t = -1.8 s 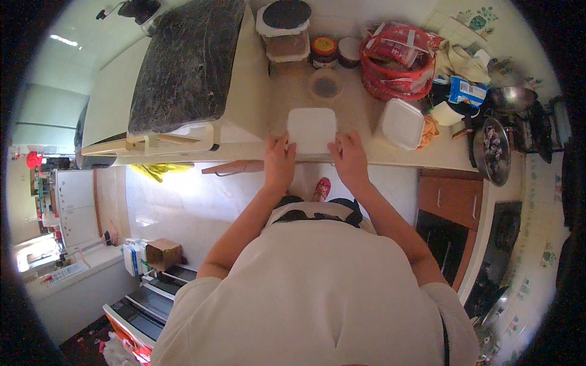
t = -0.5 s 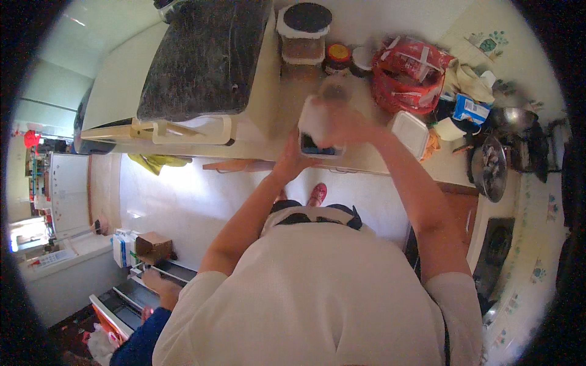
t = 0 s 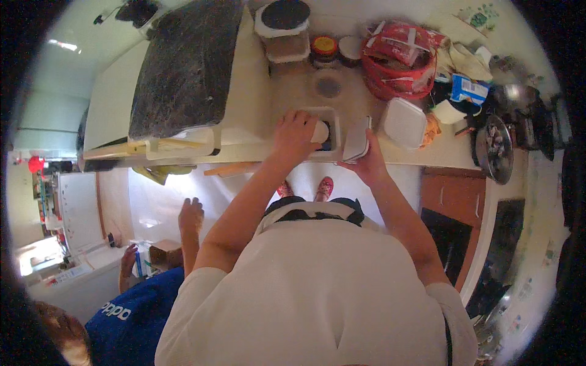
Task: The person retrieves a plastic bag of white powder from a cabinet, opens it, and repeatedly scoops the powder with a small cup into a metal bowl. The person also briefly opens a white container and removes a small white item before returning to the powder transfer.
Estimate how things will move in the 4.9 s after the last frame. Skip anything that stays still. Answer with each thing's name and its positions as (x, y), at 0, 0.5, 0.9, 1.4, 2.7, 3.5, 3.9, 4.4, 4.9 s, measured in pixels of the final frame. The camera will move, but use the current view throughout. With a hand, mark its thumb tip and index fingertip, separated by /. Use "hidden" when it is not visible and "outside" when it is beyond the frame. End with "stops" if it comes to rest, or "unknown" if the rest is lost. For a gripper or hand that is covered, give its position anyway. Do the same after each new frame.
white square container lid: (357, 140) (351, 135) (352, 132) (352, 132) (351, 137) (360, 152) (334, 123) (319, 127) (314, 128)
clear square container with dark contents: (321, 135) (321, 135) (321, 135) (321, 135) (321, 135) (321, 135) (321, 135) (321, 135) (313, 152)
small translucent plastic cup: (318, 132) (312, 129) (310, 126) (312, 126) (232, 57) (177, 49) stops
left hand: (318, 147)/(315, 119) (313, 144)/(308, 117) (315, 137)/(301, 111) (318, 138)/(302, 113) (225, 71)/(203, 33) (175, 48)/(138, 29) (321, 133)/(323, 127) (299, 120)/(298, 123) (297, 125)/(288, 130)
right hand: (368, 130)/(353, 130) (364, 133)/(363, 133) (346, 136)/(351, 123) (328, 116)/(318, 122) (367, 151)/(372, 143) (375, 163)/(379, 157) (336, 154)/(340, 142) (343, 129)/(347, 126) (337, 128)/(342, 127)

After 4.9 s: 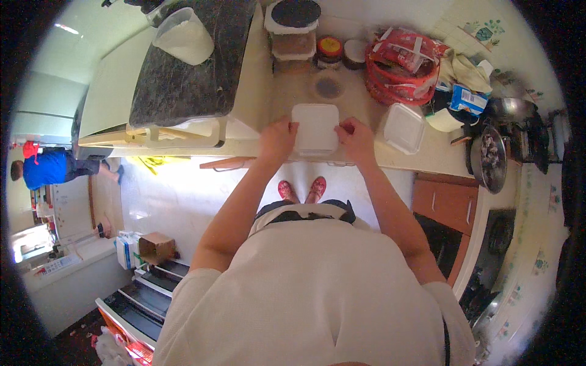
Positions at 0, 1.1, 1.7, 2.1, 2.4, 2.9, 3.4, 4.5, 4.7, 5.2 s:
white square container lid: (315, 127) (315, 130) (320, 123) (317, 125) (317, 124) (289, 87) (289, 82) (289, 82) (289, 82) hidden
clear square container with dark contents: (315, 150) (315, 150) (319, 142) (317, 144) (317, 142) (290, 107) (288, 99) (288, 99) (288, 99) hidden
small translucent plastic cup: (185, 37) (185, 37) (185, 37) (185, 37) (185, 37) (185, 37) (185, 37) (202, 28) (199, 21) (141, 210)
left hand: (297, 123)/(288, 127) (297, 142)/(288, 142) (300, 135)/(283, 123) (302, 141)/(293, 137) (300, 139)/(293, 129) (298, 126)/(292, 111) (305, 144)/(303, 131) (222, 46)/(186, 35) (215, 40)/(183, 32) (153, 222)/(128, 208)
right hand: (336, 128)/(341, 128) (331, 141)/(340, 143) (345, 126)/(347, 124) (334, 138)/(338, 138) (330, 137)/(340, 138) (309, 107)/(315, 104) (420, 147)/(413, 149) (335, 157)/(337, 155) (324, 182)/(322, 178) (269, 200)/(267, 196)

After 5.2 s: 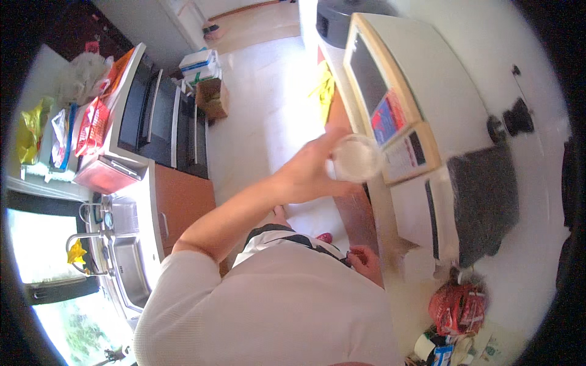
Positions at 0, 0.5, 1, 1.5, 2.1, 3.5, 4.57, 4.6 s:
small translucent plastic cup: (355, 159) (212, 102) (208, 62) (204, 38) (214, 7) outside outside outside
left hand: (355, 189)/(357, 141) (213, 110)/(205, 91) (213, 65)/(203, 56) (207, 41)/(200, 31) (213, 9)/(209, 2) outside outside outside
right hand: (349, 256)/(350, 250) (308, 157)/(308, 155) (277, 84)/(281, 86) (243, 31)/(244, 34) (248, 12)/(250, 14) outside outside outside

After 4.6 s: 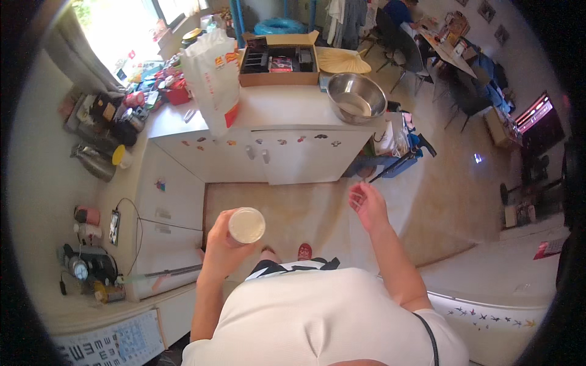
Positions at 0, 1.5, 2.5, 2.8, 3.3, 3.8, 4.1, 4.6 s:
small translucent plastic cup: (245, 226) (246, 102) (268, 74) (237, 32) (213, 48) hidden hidden hidden
metal mixing bowl: (356, 97) (289, 106) (262, 82) stops
white plastic bag of powder: (213, 81) (213, 81) (213, 81) (213, 81) (222, 73) stops
left hand: (257, 244)/(246, 216) (255, 112)/(246, 94) (263, 87)/(259, 64) (206, 70)/(199, 61) (196, 81)/(196, 73) (196, 78)/(199, 67) (192, 80)/(193, 70) (188, 80)/(188, 73)
right hand: (363, 186)/(359, 189) (315, 118)/(312, 121) (267, 84)/(276, 70) (235, 35)/(241, 27) (216, 60)/(219, 52) (235, 70)/(228, 62) (236, 68)/(229, 63) (223, 83)/(221, 82)

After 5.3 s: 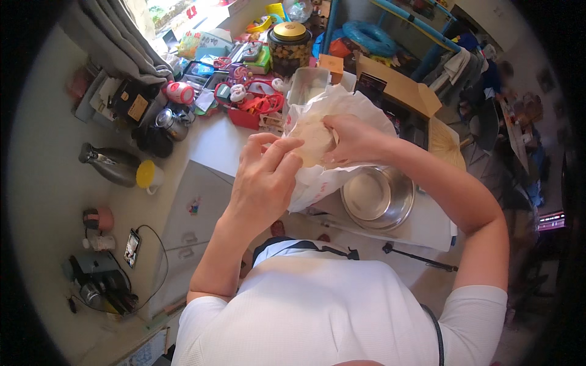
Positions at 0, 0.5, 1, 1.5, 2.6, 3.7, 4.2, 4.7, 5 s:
small translucent plastic cup: (318, 141) (329, 135) (418, 134) (371, 194) (378, 188) (381, 187) (385, 200) (391, 205) (412, 187)
left hand: (284, 171)/(294, 164) (290, 166)/(299, 158) (284, 162)/(296, 152) (282, 163)/(291, 158) (285, 164)/(293, 158) (285, 160)/(295, 156) (287, 159)/(296, 156) (287, 161)/(296, 155) (284, 168)/(299, 160)
right hand: (326, 161)/(321, 136) (337, 157)/(333, 130) (417, 158)/(414, 124) (373, 205)/(379, 190) (384, 196)/(386, 179) (398, 186)/(394, 179) (395, 210)/(396, 195) (397, 214)/(400, 198) (420, 200)/(426, 187)

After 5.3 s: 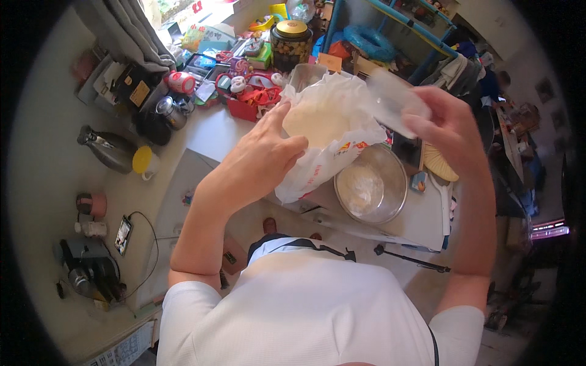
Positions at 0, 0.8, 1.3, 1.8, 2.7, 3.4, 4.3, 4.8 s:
small translucent plastic cup: (396, 103) hidden hidden (289, 142) (301, 127) (316, 114) (408, 141) (362, 172)
right hand: (404, 121)/(408, 111) (326, 118)/(326, 116) (299, 135)/(294, 126) (297, 152)/(292, 133) (311, 148)/(303, 123) (321, 135)/(320, 112) (405, 159)/(406, 135) (364, 184)/(373, 172)

